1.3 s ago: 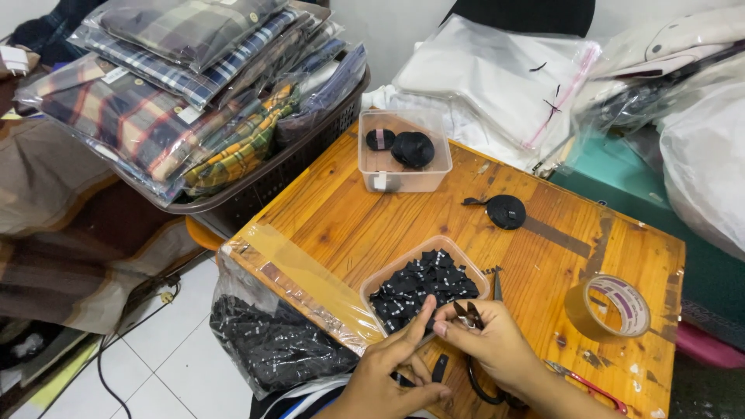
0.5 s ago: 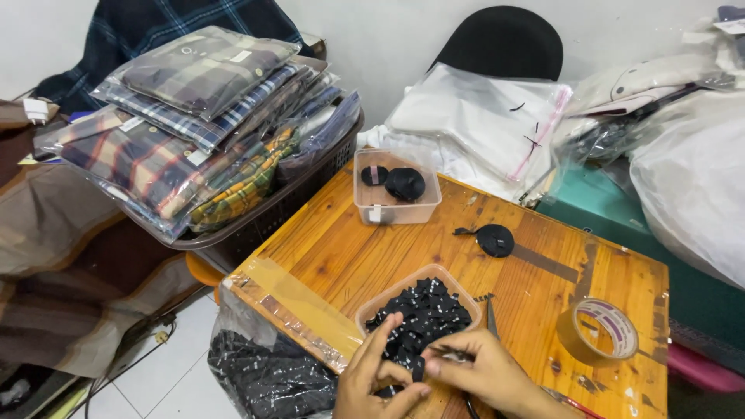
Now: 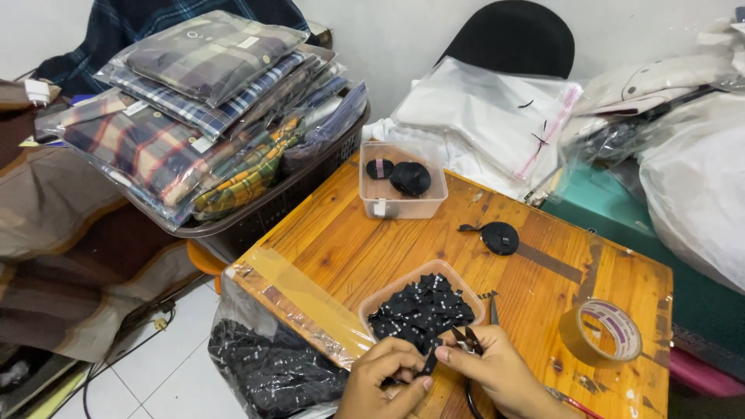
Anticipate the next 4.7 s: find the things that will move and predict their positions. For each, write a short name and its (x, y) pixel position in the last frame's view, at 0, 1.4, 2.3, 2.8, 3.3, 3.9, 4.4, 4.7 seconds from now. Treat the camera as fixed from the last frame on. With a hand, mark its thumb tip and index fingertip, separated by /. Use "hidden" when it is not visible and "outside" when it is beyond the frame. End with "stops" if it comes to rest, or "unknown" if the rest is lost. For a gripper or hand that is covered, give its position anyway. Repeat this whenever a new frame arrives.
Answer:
black thread snips: (469, 342) (456, 326) (449, 356) hidden hidden hidden hidden hidden
black label ribbon strip: (428, 363) (409, 347) (414, 353) (422, 357) (424, 358) stops
clear plastic tub of cut black labels: (421, 312) (421, 312) (433, 335) stops
left hand: (428, 379)/(425, 373) (422, 371)/(408, 326) (423, 377)/(417, 334) (434, 385)/(425, 337) (435, 387)/(426, 335) (436, 386)/(426, 334) (439, 388)/(427, 332) (441, 391)/(431, 334)
right hand: (433, 350)/(445, 368) (466, 326)/(447, 344) (448, 332)/(453, 383) (445, 335)/(477, 369) (439, 337)/(472, 372) (439, 336)/(473, 372) (438, 338)/(477, 360) (441, 342)/(476, 363)

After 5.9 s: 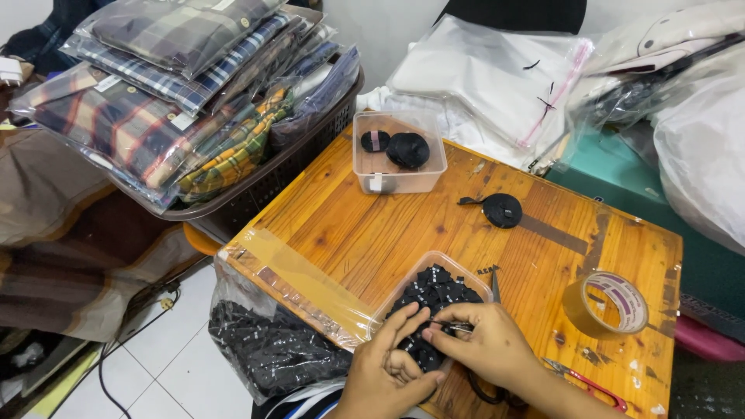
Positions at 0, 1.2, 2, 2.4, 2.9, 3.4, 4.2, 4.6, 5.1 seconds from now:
left hand: (440, 376)/(415, 304) (440, 378)/(436, 342) (436, 370)/(426, 321) stops
right hand: (424, 332)/(425, 332) (430, 325)/(431, 348) (437, 320)/(465, 359) (437, 322)/(468, 352) (440, 324)/(473, 351) stops

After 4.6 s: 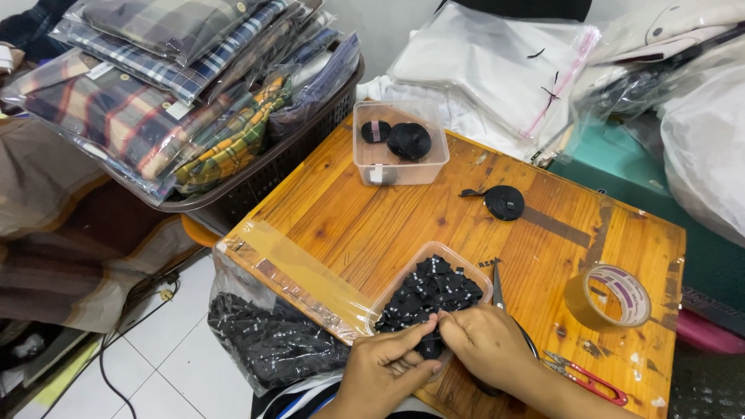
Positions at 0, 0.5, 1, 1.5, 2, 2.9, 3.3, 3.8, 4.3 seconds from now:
black thread snips: hidden hidden hidden hidden hidden (479, 310) (482, 300) (442, 336) (446, 333)
black label ribbon strip: (431, 340) (429, 338) (429, 338) (431, 337) (424, 343) (427, 349) (434, 369) stops
left hand: (439, 367)/(433, 323) (437, 365)/(430, 319) (437, 368)/(431, 321) (439, 369)/(432, 322) (438, 367)/(420, 297) (439, 373)/(422, 301) (445, 390)/(420, 298) (443, 385)/(404, 293) (446, 391)/(411, 298)
right hand: (443, 318)/(476, 342) (442, 316)/(477, 343) (441, 316)/(476, 344) (443, 316)/(477, 347) (452, 303)/(457, 341) (441, 316)/(439, 323) (449, 299)/(451, 306) (440, 321)/(428, 349) (442, 317)/(438, 348)

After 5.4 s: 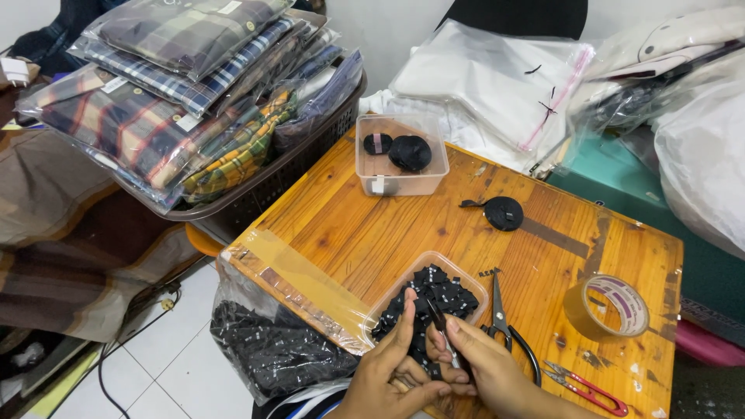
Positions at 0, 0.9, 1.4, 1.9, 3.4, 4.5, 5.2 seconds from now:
black thread snips: (445, 334) (471, 323) (460, 327) (497, 318) hidden hidden hidden
black label ribbon strip: (433, 369) (400, 363) (403, 370) (411, 361) (428, 345) stops
left hand: (446, 392)/(411, 298) (429, 360)/(393, 293) (437, 370)/(410, 312) (428, 357)/(432, 348) (438, 375)/(434, 321) stops
right hand: (444, 319)/(437, 347) (436, 330)/(431, 335) (425, 347)/(429, 355) (459, 324)/(457, 328) (443, 322)/(479, 349) (443, 324)/(475, 351) (442, 326)/(475, 345)

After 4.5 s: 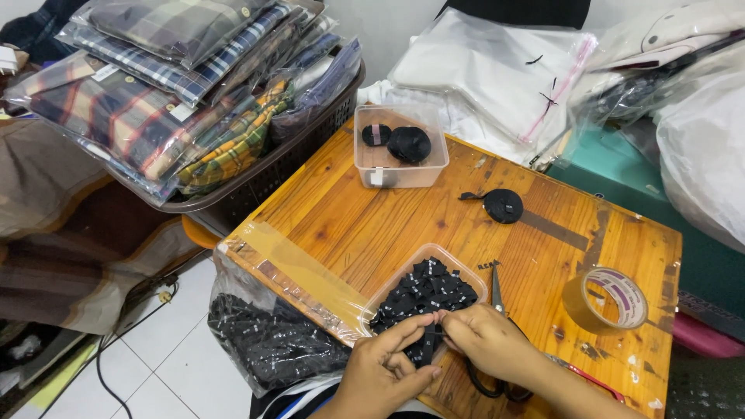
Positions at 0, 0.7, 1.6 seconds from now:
right hand: (442, 317)/(475, 345) (441, 320)/(474, 338) (447, 301)/(464, 347)

